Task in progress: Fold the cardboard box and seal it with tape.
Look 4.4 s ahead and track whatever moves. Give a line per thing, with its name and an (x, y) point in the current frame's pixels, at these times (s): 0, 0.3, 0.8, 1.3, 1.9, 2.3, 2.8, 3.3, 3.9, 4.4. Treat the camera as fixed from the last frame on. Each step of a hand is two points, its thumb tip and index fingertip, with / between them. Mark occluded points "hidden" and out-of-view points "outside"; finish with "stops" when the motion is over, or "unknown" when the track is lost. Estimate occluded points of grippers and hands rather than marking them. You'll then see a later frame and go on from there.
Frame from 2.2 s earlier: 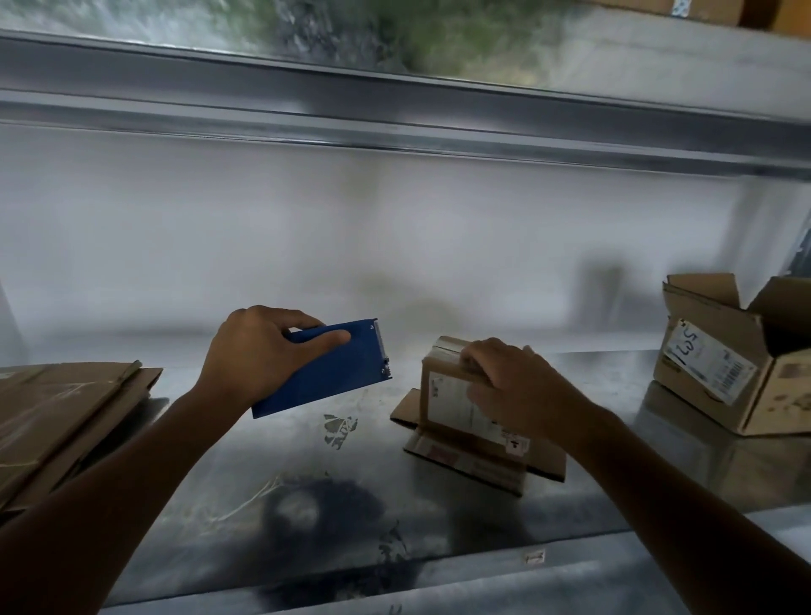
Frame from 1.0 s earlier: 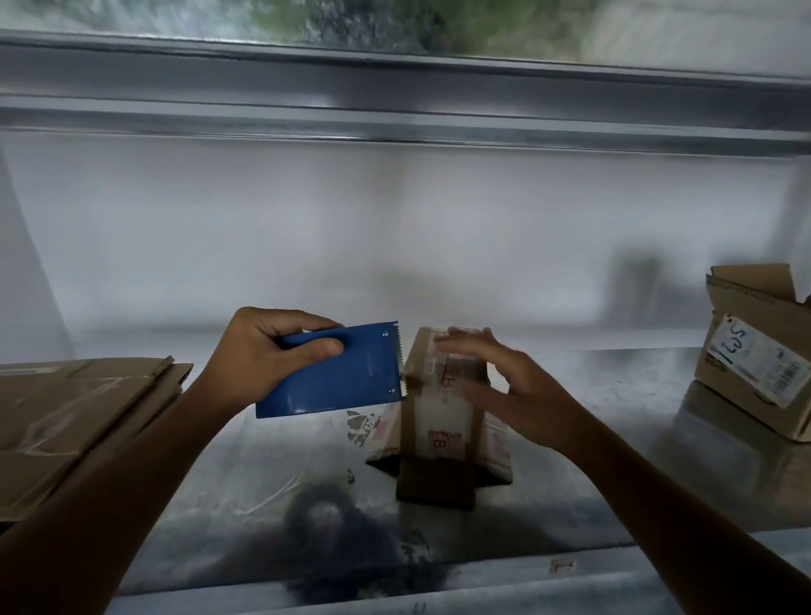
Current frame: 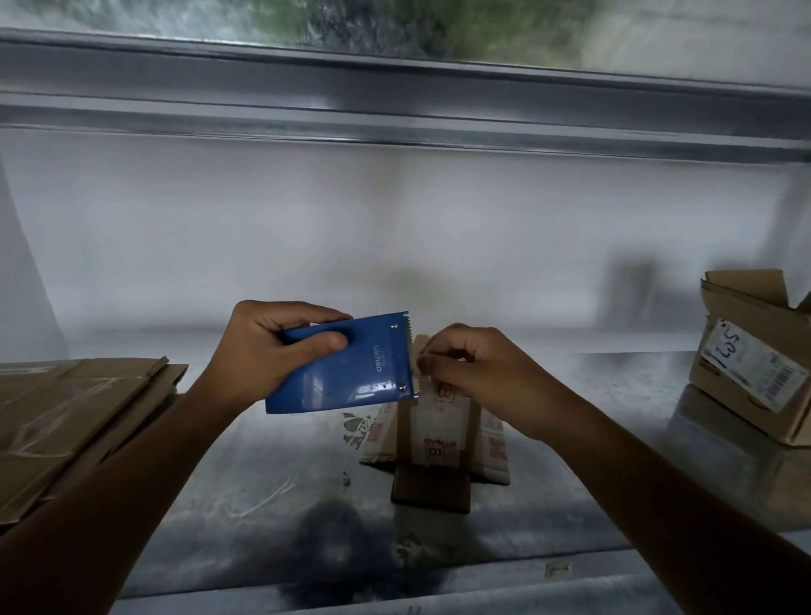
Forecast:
blue tape dispenser: (342, 364) (351, 354) (331, 366) (309, 356) (327, 368) (336, 367) (338, 369) (336, 360) (327, 369) (299, 374)
small cardboard box with red-printed tape: (436, 418) (436, 418) (436, 418) (436, 418) (436, 418) (443, 396) (441, 399) (441, 399) (433, 403) (432, 404)
left hand: (343, 326)/(354, 304) (350, 326)/(363, 300) (345, 325)/(350, 310) (317, 321)/(334, 314) (343, 329)/(353, 333) (349, 354)/(359, 330) (352, 354)/(362, 332) (343, 341)/(354, 320) (337, 355)/(348, 334) (307, 366)/(321, 342)
right hand: (422, 360)/(418, 368) (439, 344)/(442, 363) (489, 354)/(492, 380) (508, 373)/(503, 397) (502, 393)/(500, 416) (469, 389)/(490, 359) (496, 376)/(492, 398) (453, 328)/(441, 294) (416, 375)/(403, 345) (416, 378)/(399, 354)

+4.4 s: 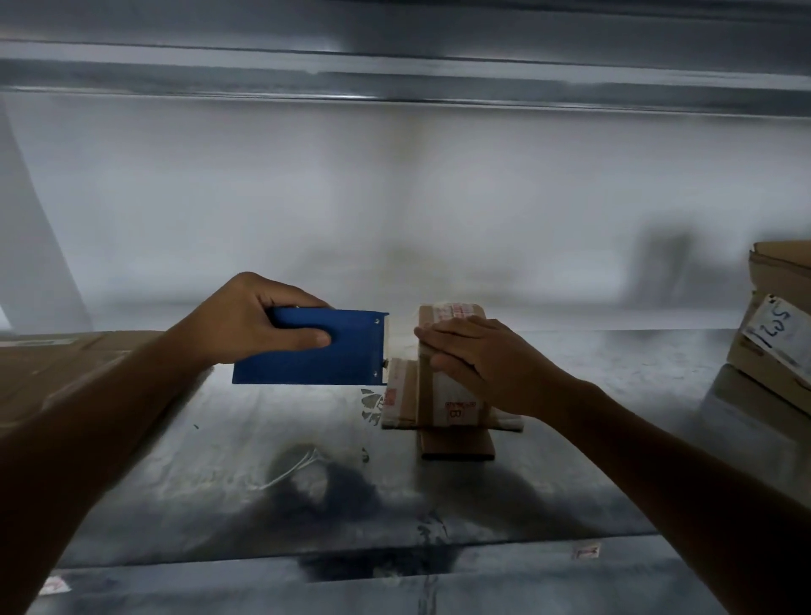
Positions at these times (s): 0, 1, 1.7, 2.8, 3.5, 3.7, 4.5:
blue tape dispenser: (314, 347) (347, 337) (321, 338) (254, 397) (254, 388) stops
small cardboard box with red-printed tape: (452, 380) (447, 384) (444, 391) (429, 396) (448, 371) (450, 373) (361, 505)
left hand: (323, 339)/(337, 315) (384, 320)/(357, 302) (343, 322)/(313, 309) (299, 349)/(273, 339) (440, 327)/(438, 313) (448, 334)/(429, 309) (290, 479)/(319, 465)
right hand: (436, 353)/(417, 328) (424, 345)/(412, 330) (427, 352)/(410, 334) (396, 347)/(396, 337) (476, 328)/(449, 335) (483, 323)/(447, 329) (548, 563)/(496, 466)

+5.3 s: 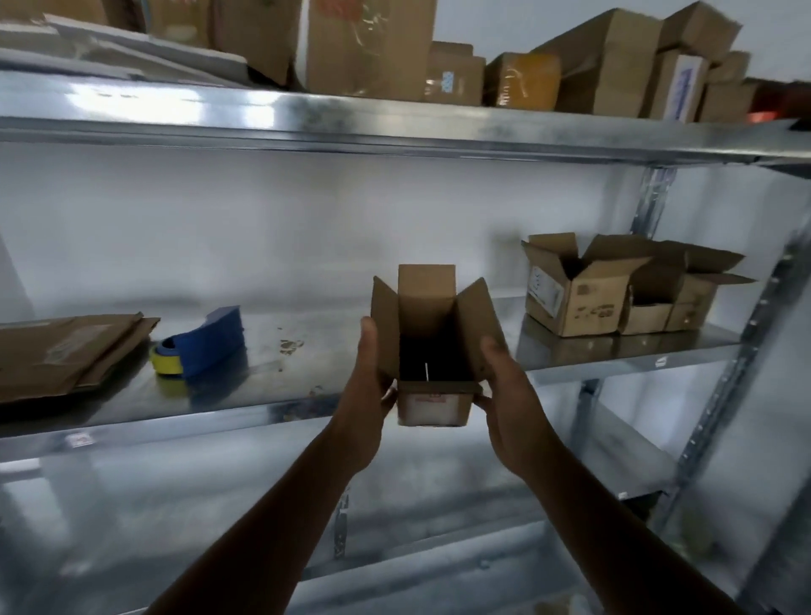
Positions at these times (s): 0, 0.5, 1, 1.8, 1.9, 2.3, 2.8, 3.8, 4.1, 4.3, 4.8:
small cardboard box with red-printed tape: (431, 355) (524, 329) (514, 308) (533, 307) (536, 305) (539, 305) (543, 296) stops
left hand: (377, 322)/(393, 322) (513, 297)/(507, 300) (503, 278)/(519, 285) (543, 278)/(544, 282) (544, 278)/(548, 281) (553, 271)/(551, 281) (530, 325)/(499, 315) outside (161, 608)/(97, 568) (126, 521)/(86, 489) (66, 385)/(50, 360)
right hand: (478, 339)/(469, 334) (590, 299)/(582, 308) (555, 289)/(551, 297) (585, 295)/(583, 286) (588, 293)/(593, 272) (582, 297)/(575, 276) (572, 326)/(549, 302) outside/(282, 599) (222, 594)/(199, 533) (163, 515)/(161, 465) (116, 381)/(139, 348)

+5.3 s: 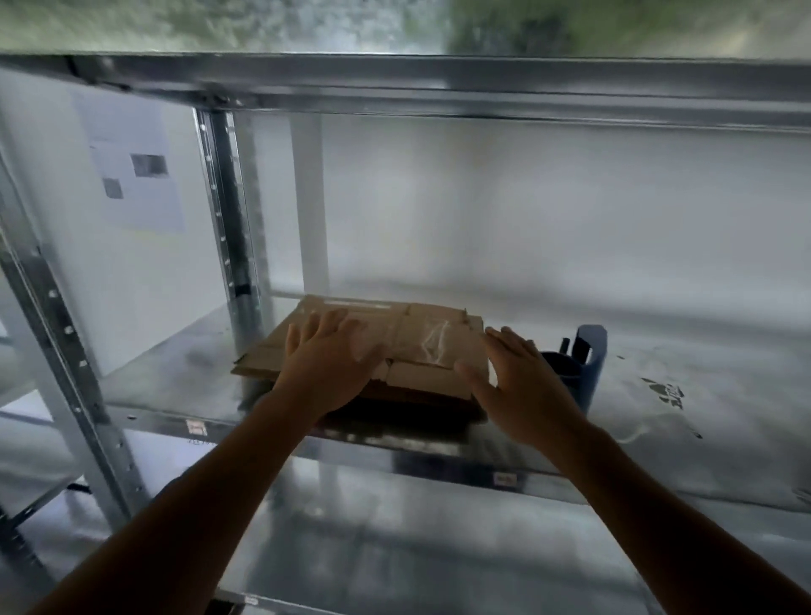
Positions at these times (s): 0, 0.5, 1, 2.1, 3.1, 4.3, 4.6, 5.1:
larger brown cardboard box with barcode label: (374, 342) (374, 347) (376, 330) (423, 319) outside outside outside outside
left hand: (383, 343)/(366, 318) (335, 331)/(300, 307) (328, 298)/(293, 283) (388, 269)/(345, 253) outside outside (785, 260)/outside (790, 277)/(787, 257)
right hand: (463, 360)/(474, 328) (425, 334)/(431, 342) (429, 307)/(457, 279) (543, 288)/(520, 249) outside outside outside outside

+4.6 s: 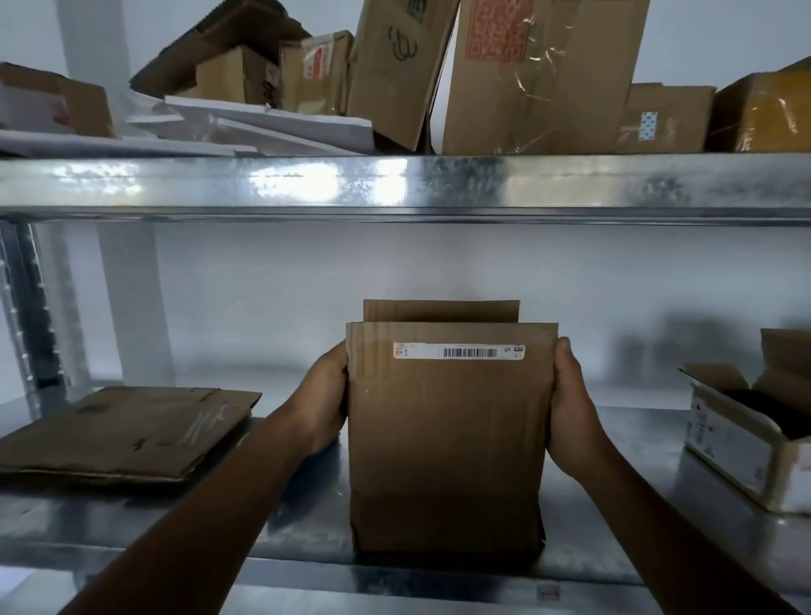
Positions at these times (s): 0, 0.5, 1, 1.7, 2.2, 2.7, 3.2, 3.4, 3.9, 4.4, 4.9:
blue tape dispenser: (298, 463) (298, 463) (298, 463) (298, 463) (298, 463) (298, 463) (283, 449) (282, 450) (273, 389) (323, 377) (359, 378)
larger brown cardboard box with barcode label: (449, 429) (439, 439) (436, 447) (416, 460) (412, 461) (410, 460) (407, 461) (406, 459) stops
left hand: (358, 337)/(394, 350) (371, 351)/(384, 333) (366, 350)/(372, 342) (352, 396)/(375, 384) (351, 388)/(371, 378) (314, 440)/(303, 412) (281, 443)/(286, 416) (298, 437)/(306, 397) (274, 384)/(269, 342) (313, 384)/(332, 331) (349, 377)/(375, 334)
right hand: (557, 335)/(499, 347) (529, 351)/(519, 316) (519, 346)/(497, 348) (475, 405)/(451, 386) (392, 408)/(396, 380) (386, 406)/(390, 384) (385, 408)/(389, 383) (384, 407)/(388, 381) (384, 407)/(386, 378) (406, 365)/(398, 345) (422, 368)/(408, 348)

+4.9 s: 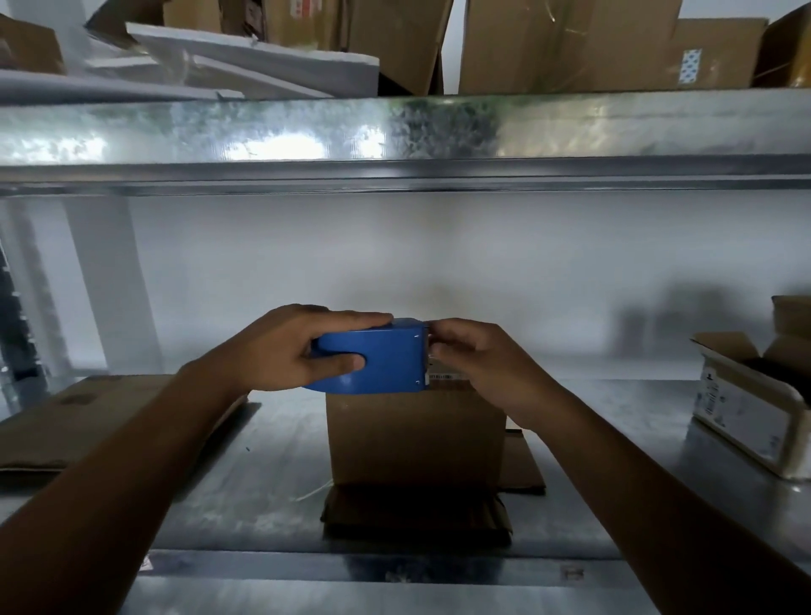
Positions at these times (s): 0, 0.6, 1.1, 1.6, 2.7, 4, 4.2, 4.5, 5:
blue tape dispenser: (367, 358) (382, 356) (377, 352) (324, 344) (378, 322) (407, 314) (402, 319) (395, 323) (393, 336)
left hand: (357, 356)/(383, 310) (355, 358)/(376, 313) (364, 366)/(380, 307) (330, 345)/(342, 298) (402, 303)/(386, 316) (387, 323)/(397, 287) (379, 332)/(390, 292) (381, 335)/(385, 299) (376, 345)/(381, 304)
right hand: (434, 344)/(417, 324) (433, 358)/(430, 355) (434, 340)/(434, 350) (483, 329)/(487, 343) (504, 352)/(503, 357) (500, 368)/(490, 378) (499, 369)/(490, 378) (491, 367)/(490, 386) (481, 363)/(505, 345)

